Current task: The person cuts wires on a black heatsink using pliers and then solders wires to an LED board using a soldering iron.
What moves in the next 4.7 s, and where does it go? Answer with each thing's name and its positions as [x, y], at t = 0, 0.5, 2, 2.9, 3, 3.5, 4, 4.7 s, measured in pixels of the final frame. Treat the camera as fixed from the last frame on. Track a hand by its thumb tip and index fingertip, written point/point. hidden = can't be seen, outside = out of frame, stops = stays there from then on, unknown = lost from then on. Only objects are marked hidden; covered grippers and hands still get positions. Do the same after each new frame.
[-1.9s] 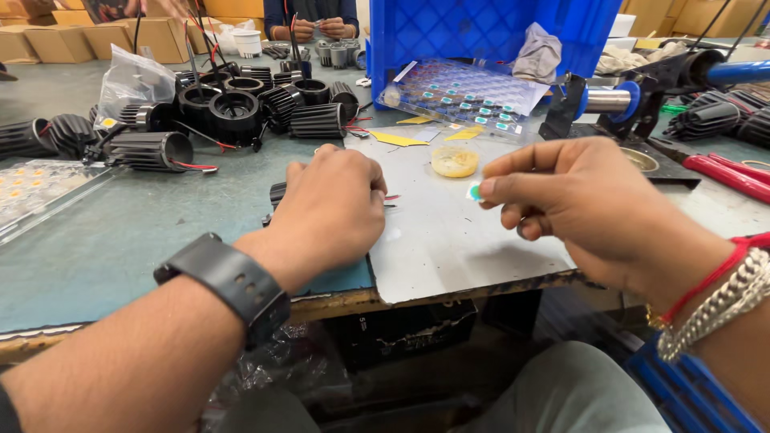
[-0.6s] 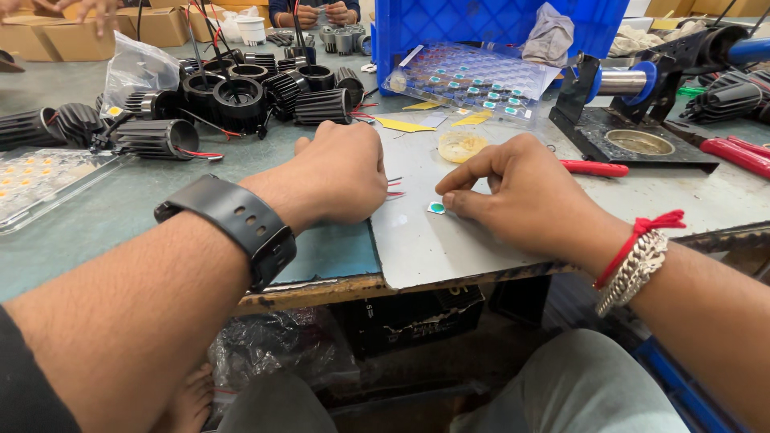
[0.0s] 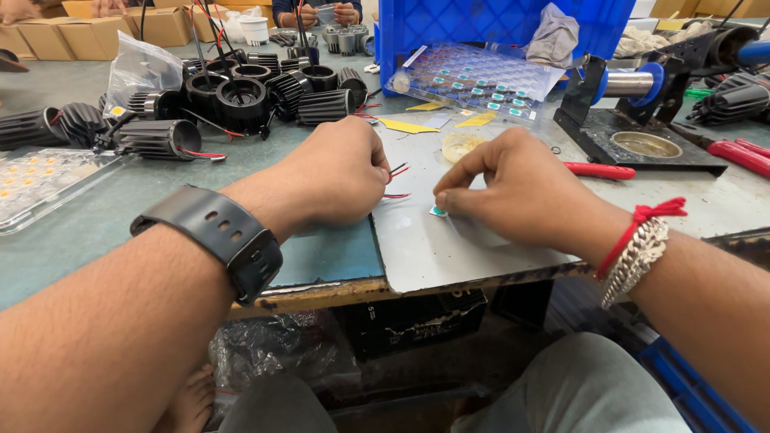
black finned heatsink with wires: hidden hidden hidden [293, 194] [291, 194] [290, 194] [298, 193] [313, 193]
small white and green LED board: [439, 210] [439, 211] hidden [430, 212] [432, 213] [423, 215] [420, 209] [420, 209]
red-handled cutting pliers: [582, 171] [582, 171] [582, 171] [582, 171] [582, 171] [582, 171] [552, 182] [571, 165]
left hand: [378, 178]/[377, 185] [371, 179]/[374, 186] [392, 196]/[373, 183] [376, 197]/[380, 202] [375, 199]/[377, 204] [386, 208]/[383, 216] [384, 190]/[377, 192] [389, 125]/[378, 144]
right hand: [441, 199]/[444, 197] [423, 181]/[418, 167] [402, 199]/[407, 191] [439, 214]/[435, 201] [439, 207]/[439, 199] [435, 214]/[425, 199] [539, 202]/[543, 147] [649, 81]/[502, 174]

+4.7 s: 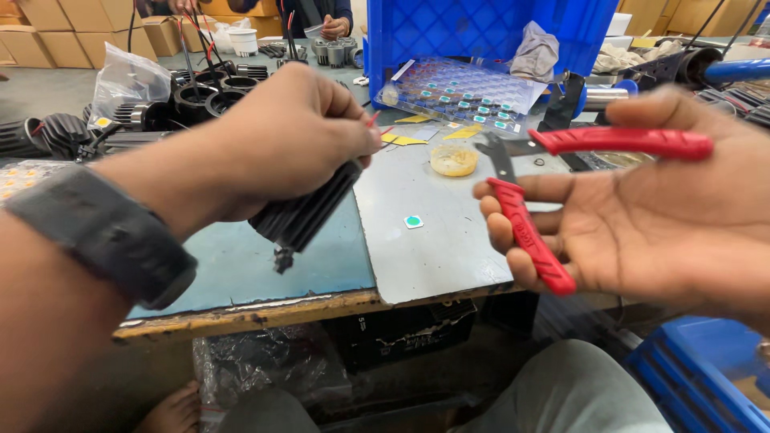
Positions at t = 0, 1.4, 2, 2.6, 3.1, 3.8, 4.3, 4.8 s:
black finned heatsink with wires: [306, 207] [321, 240] [349, 387] [375, 408] [348, 378] [340, 348] [345, 345] [347, 339]
red-handled cutting pliers: [553, 180] [581, 190] [599, 315] [614, 353] [605, 307] [603, 264] [605, 260] [611, 254]
left hand: [380, 141]/[370, 159] [420, 146]/[419, 180] [430, 300]/[438, 327] [442, 330]/[465, 347] [439, 284]/[450, 311] [441, 243]/[467, 247] [442, 242]/[468, 243] [442, 227]/[458, 244]
right hand: [623, 102]/[489, 188] [673, 123]/[510, 219] [709, 273]/[535, 357] [724, 291]/[563, 344] [720, 261]/[545, 324] [735, 215]/[537, 298] [731, 218]/[535, 290] [723, 231]/[555, 281]

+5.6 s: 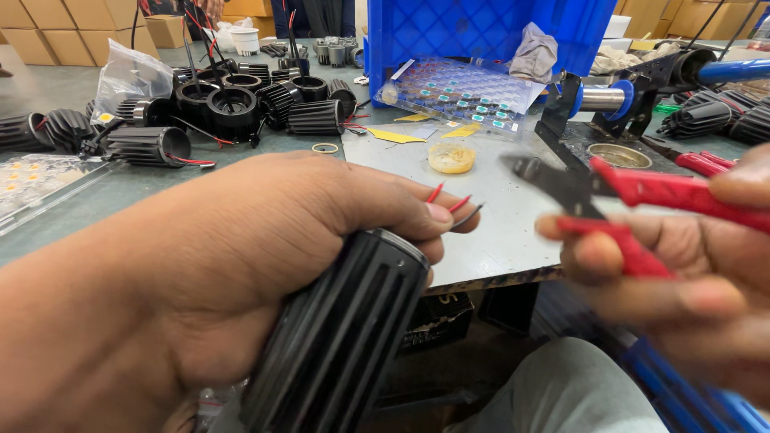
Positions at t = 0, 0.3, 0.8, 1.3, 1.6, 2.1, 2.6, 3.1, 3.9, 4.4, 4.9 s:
black finned heatsink with wires: [339, 331] [333, 346] [349, 348] [360, 297] [359, 281] [362, 282] [362, 281] [362, 281] [364, 279] [360, 281] [307, 224]
red-handled cutting pliers: [620, 214] [605, 235] [552, 284] [535, 259] [524, 253] [509, 243] [509, 244] [509, 243] [511, 236] [530, 189] [554, 186]
left hand: [436, 219]/[459, 238] [432, 238]/[438, 248] [430, 268]/[427, 272] [431, 223]/[421, 229] [425, 211]/[417, 220] [418, 226]/[423, 220] [421, 231]/[426, 222] [419, 230]/[428, 223] [423, 227]/[427, 221] [416, 226]/[418, 219] [364, 161]/[356, 161]
right hand: [687, 182]/[552, 238] [716, 170]/[530, 260] [625, 245]/[503, 301] [589, 225]/[487, 266] [568, 219]/[478, 263] [555, 205]/[480, 250] [545, 212]/[477, 250] [542, 216]/[479, 243] [545, 208]/[489, 246] [509, 203]/[524, 154] [553, 182]/[549, 162]

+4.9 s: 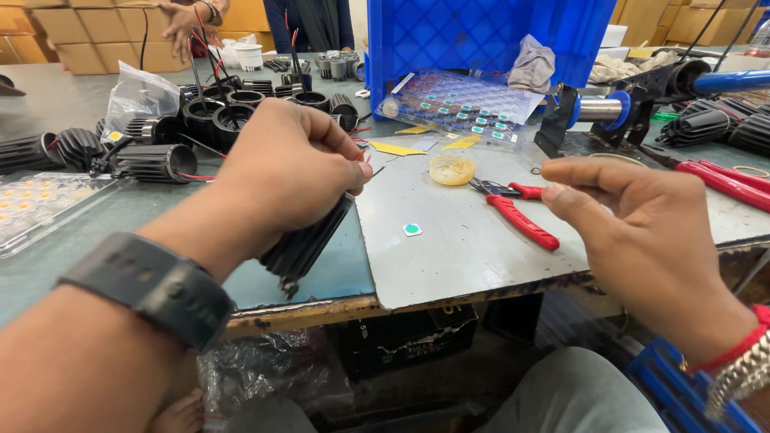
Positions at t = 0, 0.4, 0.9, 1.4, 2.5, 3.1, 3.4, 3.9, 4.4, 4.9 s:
black finned heatsink with wires: [307, 238] [316, 249] [328, 261] hidden hidden hidden hidden hidden hidden [311, 243]
left hand: [362, 175]/[355, 176] [389, 192]/[379, 194] [394, 211]/[383, 215] [381, 219]/[385, 221] [394, 236]/[366, 212] [393, 236]/[368, 216] [390, 236]/[369, 213] [390, 230]/[370, 221] [389, 230]/[381, 232] [379, 206]/[380, 209]
right hand: [550, 194]/[546, 174] [490, 207]/[487, 185] [493, 217]/[492, 197] [492, 219]/[489, 201] [428, 234]/[426, 224] [427, 235]/[429, 229] stops

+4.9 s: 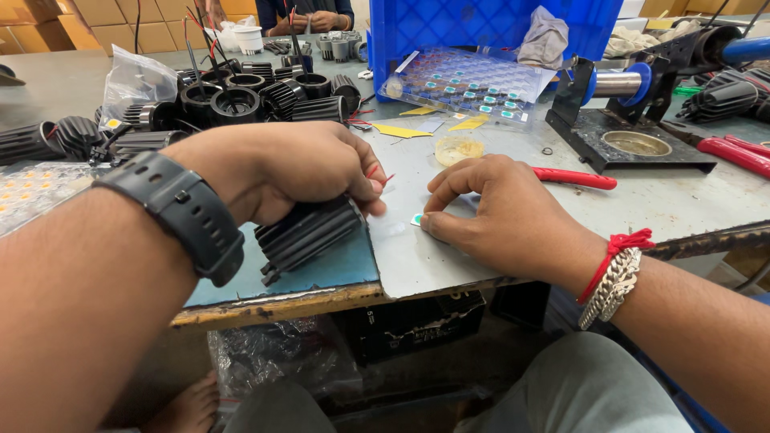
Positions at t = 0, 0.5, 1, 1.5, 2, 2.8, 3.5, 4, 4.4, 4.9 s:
black finned heatsink with wires: [310, 231] [285, 193] [288, 195] [297, 200] stops
left hand: [380, 192]/[381, 195] [360, 174]/[373, 169] [377, 196]/[384, 179] [397, 224]/[389, 223] [405, 222]/[390, 217] [399, 223]/[388, 224] [386, 219]/[391, 219] [405, 223]/[390, 226] stops

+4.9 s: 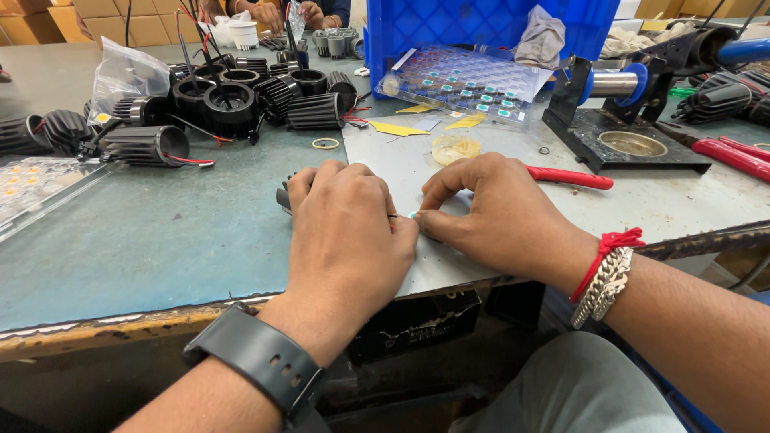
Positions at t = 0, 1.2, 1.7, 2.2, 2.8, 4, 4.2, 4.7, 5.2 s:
blue-handled soldering iron: [728, 53] [731, 50] [696, 69] [653, 93] [565, 149] [559, 149] [549, 147] [552, 144] [539, 138]
right hand: [424, 218]/[430, 215] [739, 40]/[724, 82] unknown

